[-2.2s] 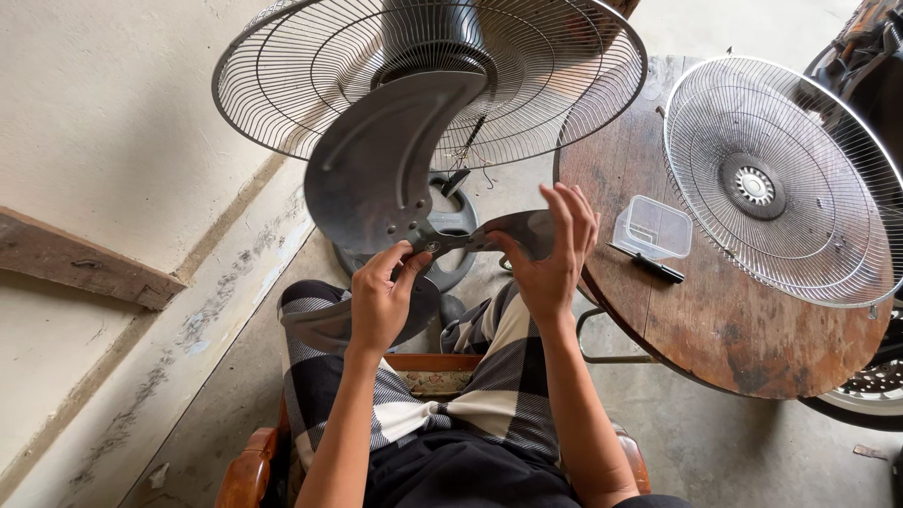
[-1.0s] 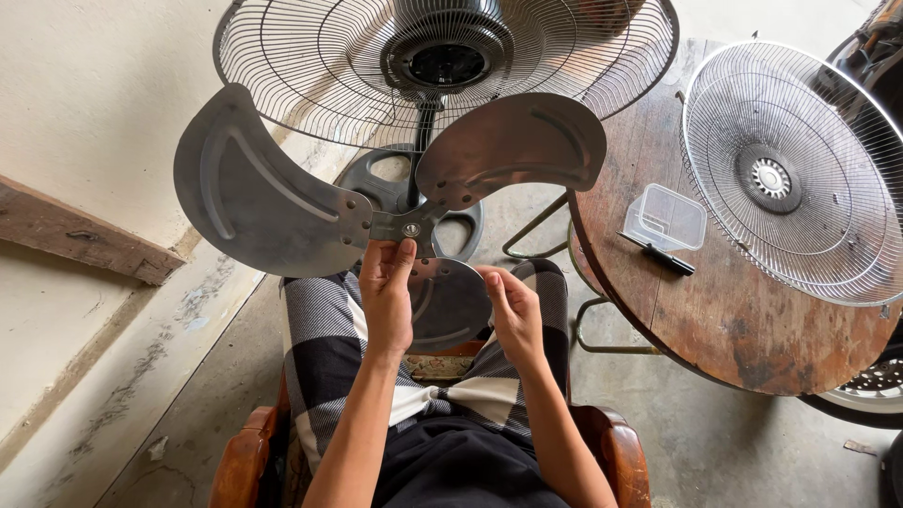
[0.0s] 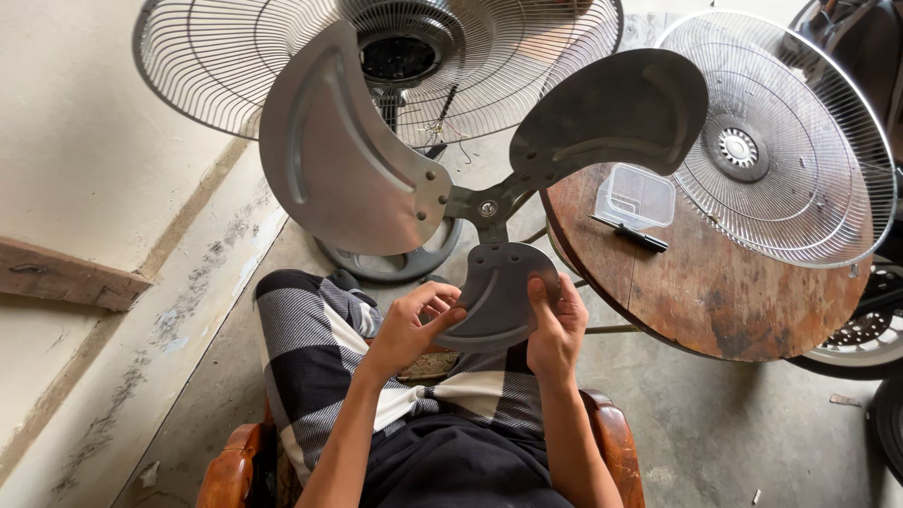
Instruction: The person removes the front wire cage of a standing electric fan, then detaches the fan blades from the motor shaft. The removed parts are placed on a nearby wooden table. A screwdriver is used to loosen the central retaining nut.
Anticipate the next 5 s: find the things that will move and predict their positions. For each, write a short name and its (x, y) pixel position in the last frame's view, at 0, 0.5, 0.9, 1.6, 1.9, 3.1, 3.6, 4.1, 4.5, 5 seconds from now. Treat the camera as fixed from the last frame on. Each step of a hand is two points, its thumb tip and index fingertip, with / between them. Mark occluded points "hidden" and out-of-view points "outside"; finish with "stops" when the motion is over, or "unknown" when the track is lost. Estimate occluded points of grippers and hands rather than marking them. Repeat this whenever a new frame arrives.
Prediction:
three-bladed metal fan propeller: (488, 207) (547, 206) (577, 198) (638, 242) (692, 221) (749, 164) (744, 167) (733, 154) stops
black-handled screwdriver: (632, 234) (632, 234) (632, 234) (632, 234) (632, 234) (632, 234) (632, 234) (632, 234) (632, 234) (615, 241)
left hand: (465, 314)/(461, 293) (495, 313)/(499, 296) (509, 304)/(514, 286) (580, 338)/(583, 322) (616, 314)/(617, 297) (723, 202)/(696, 203) (721, 207)/(690, 201) (678, 225)/(683, 203) (607, 243)/(609, 223) (547, 249)/(545, 232)
right hand: (538, 283)/(532, 272) (583, 292)/(579, 282) (592, 310)/(594, 292) (648, 362)/(651, 332) (694, 344)/(688, 317) (761, 238)/(752, 255) (756, 245)/(755, 266) (706, 270)/(737, 256) (639, 268)/(655, 246) (619, 249)/(624, 233)

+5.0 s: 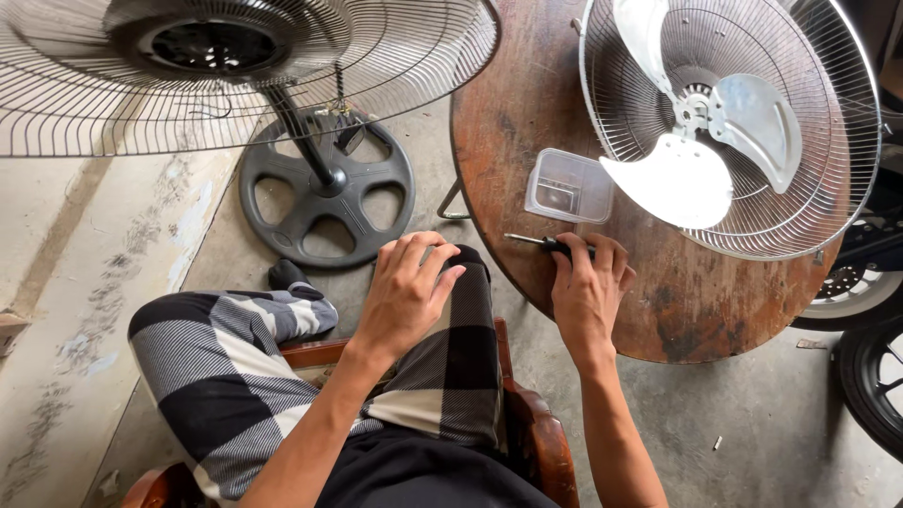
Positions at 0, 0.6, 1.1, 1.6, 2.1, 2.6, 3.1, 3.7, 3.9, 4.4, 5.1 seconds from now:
black-handled screwdriver: (553, 244) (443, 224) (368, 86) (368, 32) (361, 20) (333, 27) (330, 69) (320, 86) (317, 81) (317, 80) (309, 94)
left hand: (461, 271)/(456, 252) (323, 229)/(304, 208) (188, 104)/(151, 62) (179, 46)/outside (179, 20)/outside (259, 12)/outside (272, 25)/outside (252, 43)/outside (245, 46)/outside (253, 45)/outside (292, 88)/(302, 91)
right hand: (558, 254)/(563, 236) (446, 242)/(456, 221) (341, 92)/(368, 70) (341, 17)/outside (346, 5)/outside (319, 36)/outside (325, 91)/(326, 50) (333, 117)/(319, 69) (330, 114)/(320, 67) (328, 113)/(321, 63) (308, 106)/(311, 61)

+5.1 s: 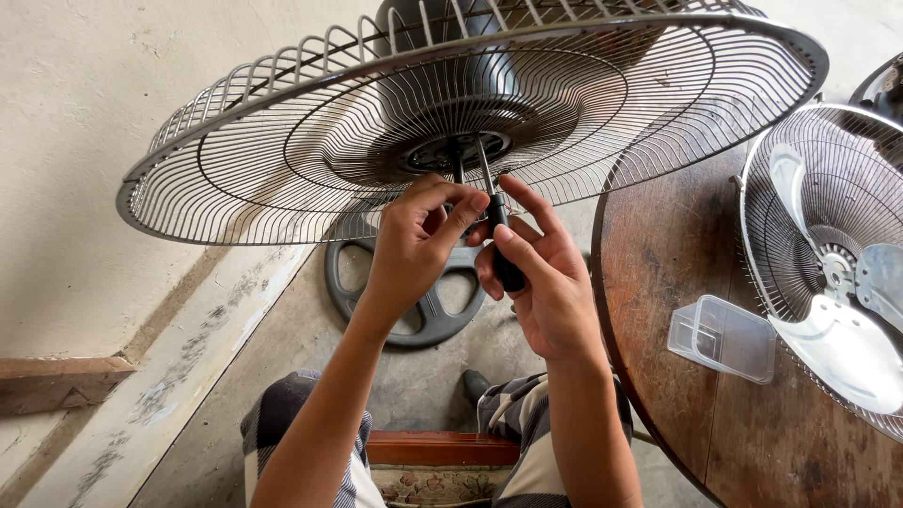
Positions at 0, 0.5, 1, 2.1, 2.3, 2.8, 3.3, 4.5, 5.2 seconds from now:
left hand: (481, 203)/(481, 203) (492, 204)/(497, 213) (495, 201)/(499, 213) (498, 209)/(497, 223) (502, 211)/(498, 227) (494, 204)/(495, 225) (499, 219)/(494, 236) (501, 226)/(493, 240) (498, 229)/(492, 244)
right hand: (505, 231)/(502, 178) (518, 257)/(497, 232) (515, 259)/(502, 234) (519, 263)/(497, 282) (518, 264)/(498, 282) (515, 266)/(493, 289) (514, 264)/(498, 294) (512, 267)/(499, 301) (517, 270)/(501, 306)

